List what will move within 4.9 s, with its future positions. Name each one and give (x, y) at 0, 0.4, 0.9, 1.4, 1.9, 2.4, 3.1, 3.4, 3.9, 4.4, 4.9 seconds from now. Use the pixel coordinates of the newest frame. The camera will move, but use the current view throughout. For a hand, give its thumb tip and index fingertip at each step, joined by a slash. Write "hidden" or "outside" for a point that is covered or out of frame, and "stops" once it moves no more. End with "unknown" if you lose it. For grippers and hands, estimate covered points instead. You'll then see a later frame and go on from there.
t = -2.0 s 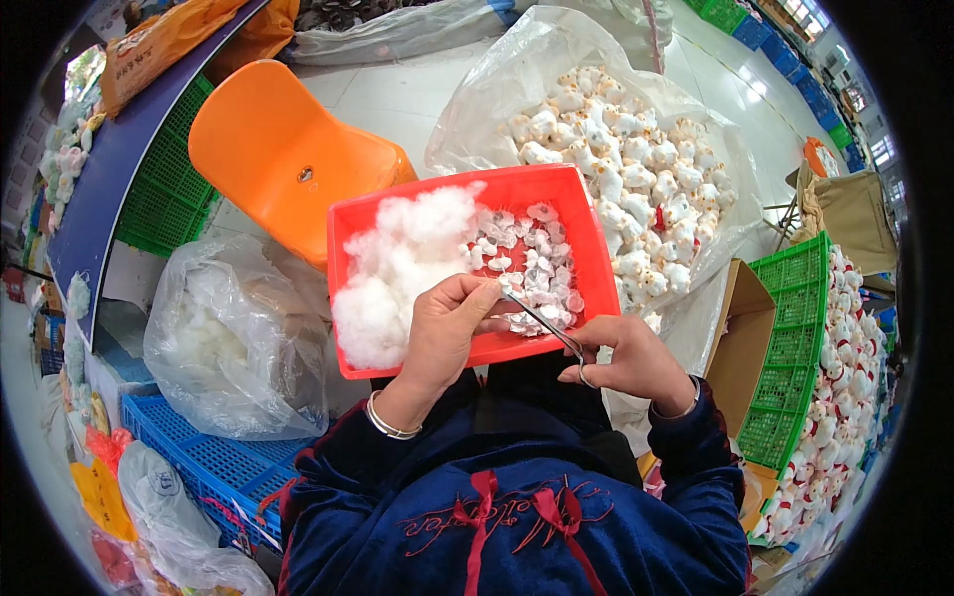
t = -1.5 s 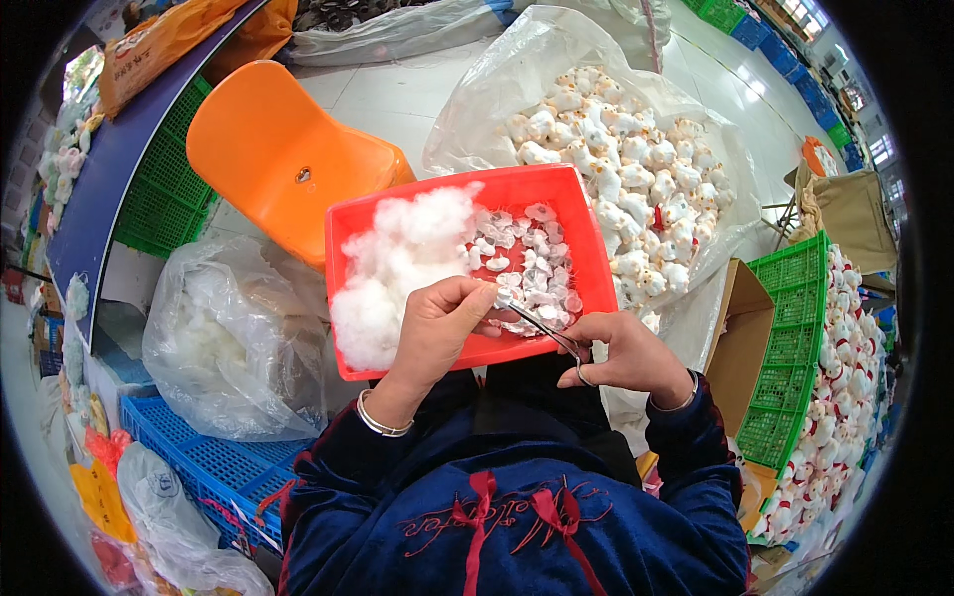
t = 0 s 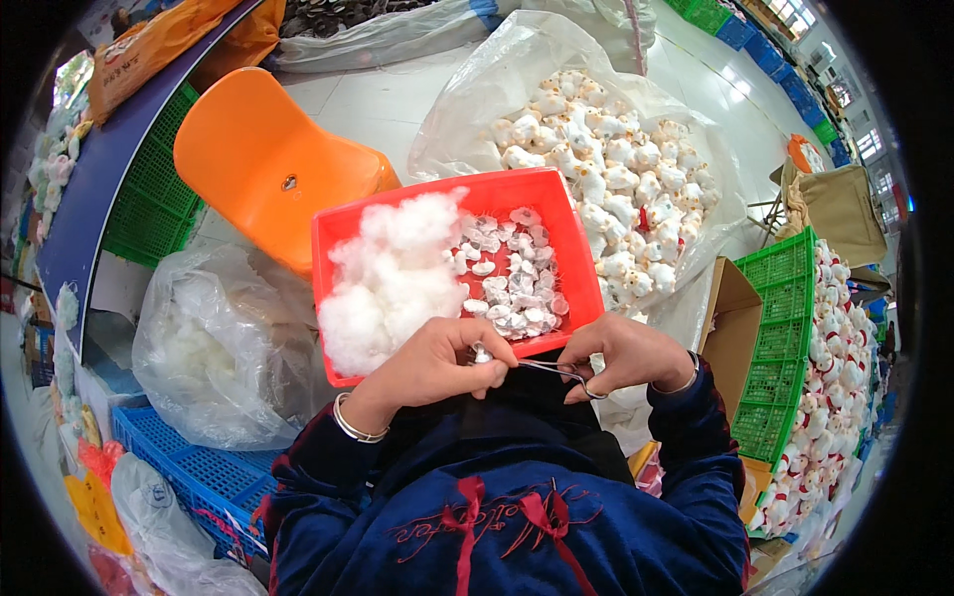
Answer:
metal forceps: (549, 367) (547, 355) (548, 347) (546, 343) (530, 361) (555, 335) (564, 314) (551, 318) (524, 318) (516, 321) (506, 335)
small white fabric toy piece: (481, 355) (482, 343) (481, 329) (482, 324) (465, 343) (504, 326) (503, 301) (491, 285) (476, 282) (468, 280) (443, 281)
left hand: (499, 372)/(510, 365) (494, 350)/(496, 347) (490, 337)/(489, 335) (482, 337)/(482, 331) (456, 343)/(459, 337) (501, 329)/(507, 329) (500, 314)/(512, 298) (492, 291)/(496, 287) (479, 289)/(482, 281) (469, 288)/(474, 280) (432, 284)/(440, 284)
right hand: (571, 400)/(573, 380) (578, 388)/(584, 368) (581, 382)/(587, 366) (580, 382)/(589, 365) (580, 396)/(591, 379) (598, 366)/(604, 345) (612, 348)/(619, 334) (582, 369)/(593, 347) (545, 373)/(560, 349) (528, 383)/(554, 366) (526, 386)/(538, 356)

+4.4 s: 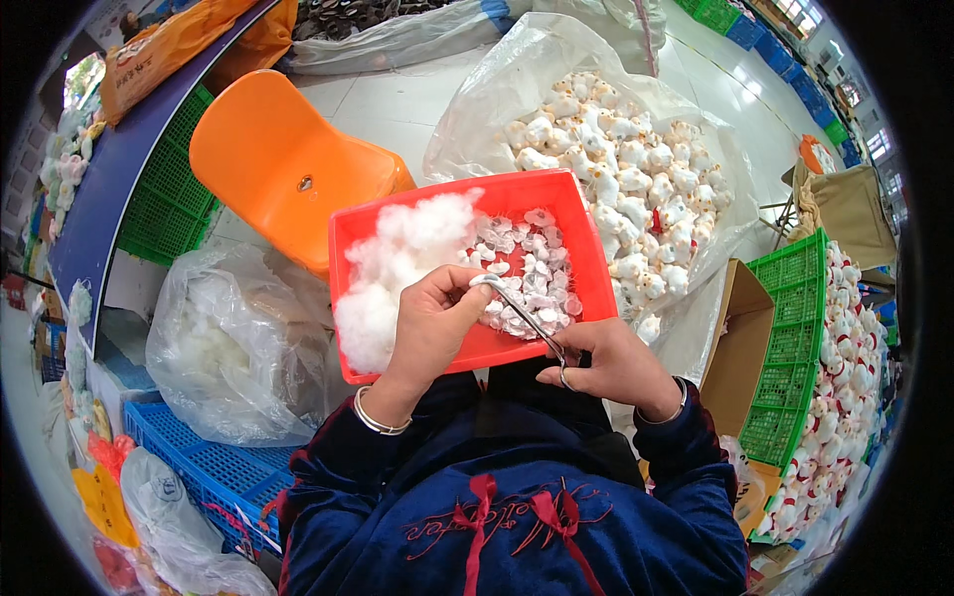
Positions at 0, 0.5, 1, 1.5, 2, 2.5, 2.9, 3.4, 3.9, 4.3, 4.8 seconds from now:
metal forceps: (531, 320) (521, 335) (518, 330) (515, 324) (511, 318) (493, 320) (571, 307) (499, 324) (553, 292) (550, 310) (551, 314)
small white fabric toy piece: (484, 280) (460, 281) (452, 261) (442, 238) (432, 214) (400, 218) (367, 221) (396, 223) hidden hidden hidden
wad of white cotton stuffing: hidden hidden (455, 235) (537, 254) (462, 307) (459, 291) (425, 295) (436, 299) (475, 295) (475, 312) (481, 317)
left hand: (485, 288)/(490, 280) (449, 283)/(457, 283) (431, 300)/(424, 301) (424, 292)/(423, 294) (413, 219)/(435, 225) (390, 218)/(410, 213) (359, 227)/(378, 223) (387, 231)/(405, 235) (466, 271)/(470, 261) (472, 288)/(481, 281) (483, 301)/(486, 293)
right hand: (542, 382)/(568, 365) (540, 386)/(553, 355) (507, 258)/(503, 229) (633, 335)/(605, 289) (525, 354)/(525, 316) (505, 359)/(521, 336) (562, 345)/(558, 290) (520, 370)/(510, 321) (584, 327)/(576, 295) (578, 340)/(570, 305) (576, 344)/(563, 307)

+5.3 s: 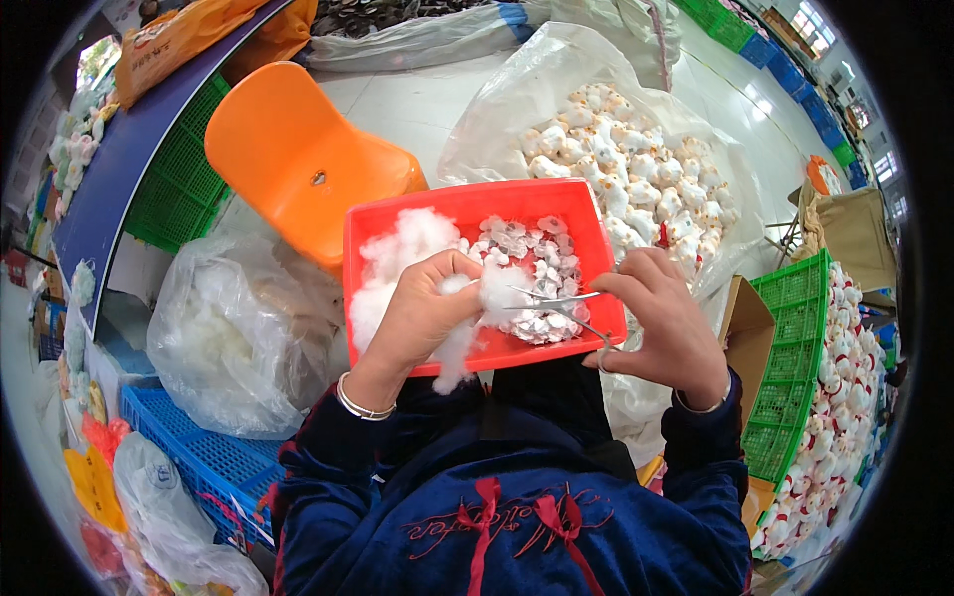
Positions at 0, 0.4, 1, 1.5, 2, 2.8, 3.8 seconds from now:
wad of white cotton stuffing: (477, 310) (480, 307) (480, 314) (480, 315) (470, 316) (461, 335) (466, 331)
left hand: (483, 286)/(484, 281) (487, 283)/(496, 278) (494, 295)/(495, 294) (498, 292)/(504, 288) (486, 281)/(491, 273) (486, 295)/(493, 285) (481, 280)/(486, 277)
right hand: (604, 349)/(600, 289) (608, 335)/(600, 302) (611, 345)/(605, 292) (607, 340)/(597, 305) (604, 330)/(596, 285) (588, 350)/(581, 293) (581, 340)/(571, 302)

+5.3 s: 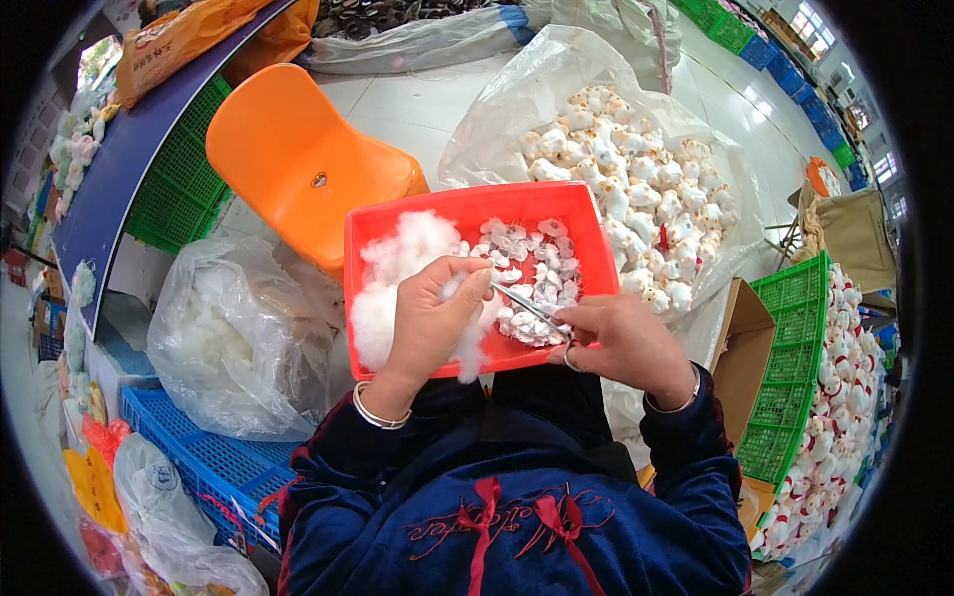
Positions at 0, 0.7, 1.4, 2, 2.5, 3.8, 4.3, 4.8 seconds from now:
metal forceps: (532, 310) (525, 300) (518, 296) (516, 301) (518, 306) (569, 295) (549, 310) (533, 314)
small white fabric toy piece: (490, 277) (488, 264) (473, 262) (470, 267) (481, 269) (508, 279) (498, 286) (497, 282)
wad of white cotton stuffing: (471, 334) (470, 310) (474, 325) (471, 332) (488, 335) (482, 348) stops
left hand: (483, 275)/(487, 268) (484, 286)/(479, 263) (476, 281)/(487, 272) (475, 283)/(488, 274) (489, 288)/(498, 275) (494, 297)/(498, 280) (489, 277)/(496, 283) (485, 279)/(491, 284)
right hand: (559, 359)/(564, 334) (531, 351)/(545, 329) (544, 353)/(555, 314) (542, 351)/(552, 319) (535, 366)/(546, 345) (619, 342)/(611, 309) (584, 356)/(586, 325) (547, 371)/(555, 334)

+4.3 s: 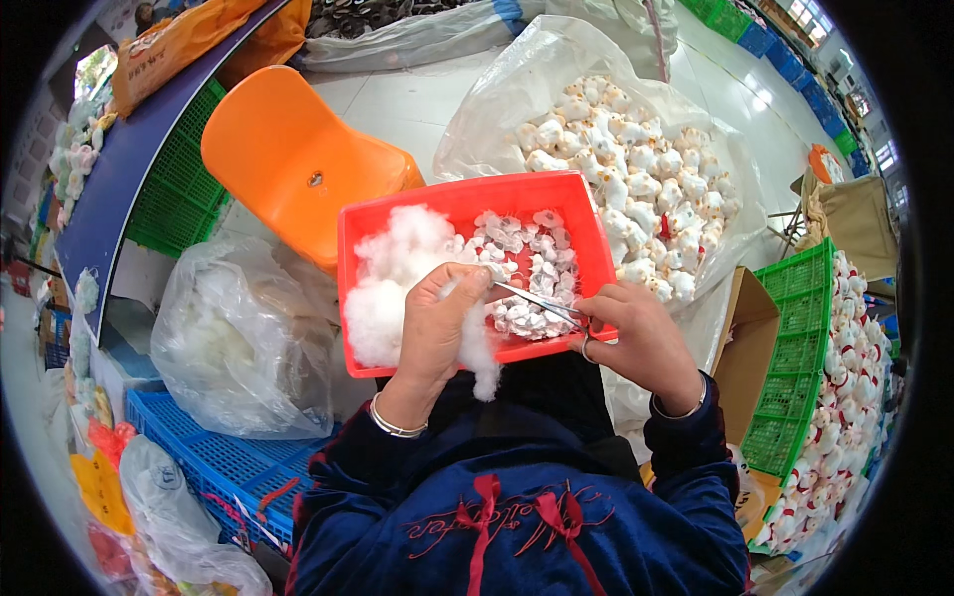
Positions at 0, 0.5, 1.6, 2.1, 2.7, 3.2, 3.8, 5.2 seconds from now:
metal forceps: (543, 302) (527, 306) (526, 319) (528, 319) (535, 336) (543, 360) (549, 349) (547, 330)
small white fabric toy piece: (489, 279) (488, 275) (484, 287) (483, 292) (486, 323) (493, 357) (501, 345) (506, 315)
wad of white cotton stuffing: (475, 343) (481, 342) (467, 341) (458, 335) (431, 352) (436, 371) (458, 382) (450, 352)
left hand: (479, 270)/(486, 276) (475, 272)/(482, 278) (468, 279)/(473, 279) (471, 284)/(472, 275) (471, 317)/(478, 309) (479, 352)/(479, 350) (500, 353)/(507, 349) (487, 308)/(491, 305)
right hand: (580, 348)/(581, 317) (543, 364)/(550, 326) (540, 372)/(550, 341) (544, 376)/(553, 340) (560, 391)/(553, 338) (577, 405)/(563, 365) (576, 390)/(575, 360) (571, 380)/(576, 332)

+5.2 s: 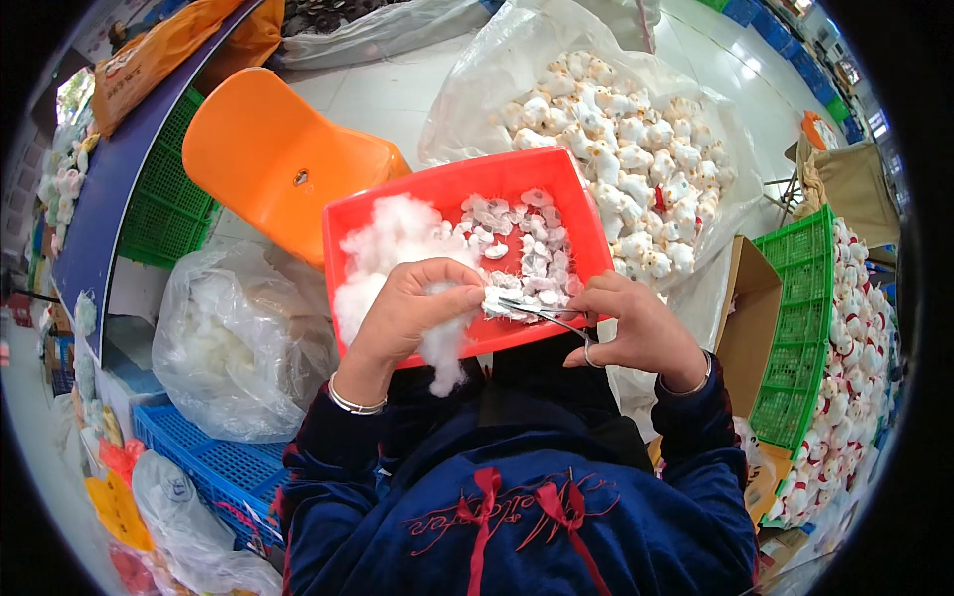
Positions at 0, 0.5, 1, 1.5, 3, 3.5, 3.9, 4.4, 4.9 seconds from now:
metal forceps: (543, 313) (545, 324) (549, 315) (567, 309) (572, 296) (569, 311) (550, 308) (541, 312) (544, 318)
small white fabric toy piece: (498, 301) (490, 314) (493, 307) (506, 296) (511, 284) (501, 276) (504, 278) (503, 277) (510, 282)
wad of white cotton stuffing: (443, 343) (430, 344) (446, 343) (466, 324) (456, 336) (464, 328) (470, 332) (476, 336) (489, 336)
left hand: (477, 295)/(482, 292) (470, 311)/(477, 298) (486, 309)/(490, 306) (482, 300)/(517, 269) (509, 276)/(496, 306) (500, 280)/(501, 282) (493, 274)/(498, 275) (489, 271)/(496, 276) (495, 270)/(507, 275)
right hand: (570, 363)/(572, 314) (576, 372)/(574, 333) (585, 355)/(588, 323) (603, 348)/(612, 320) (626, 331)/(630, 305) (615, 341)/(620, 306) (582, 357)/(592, 327) (567, 363)/(588, 341) (552, 373)/(568, 353)

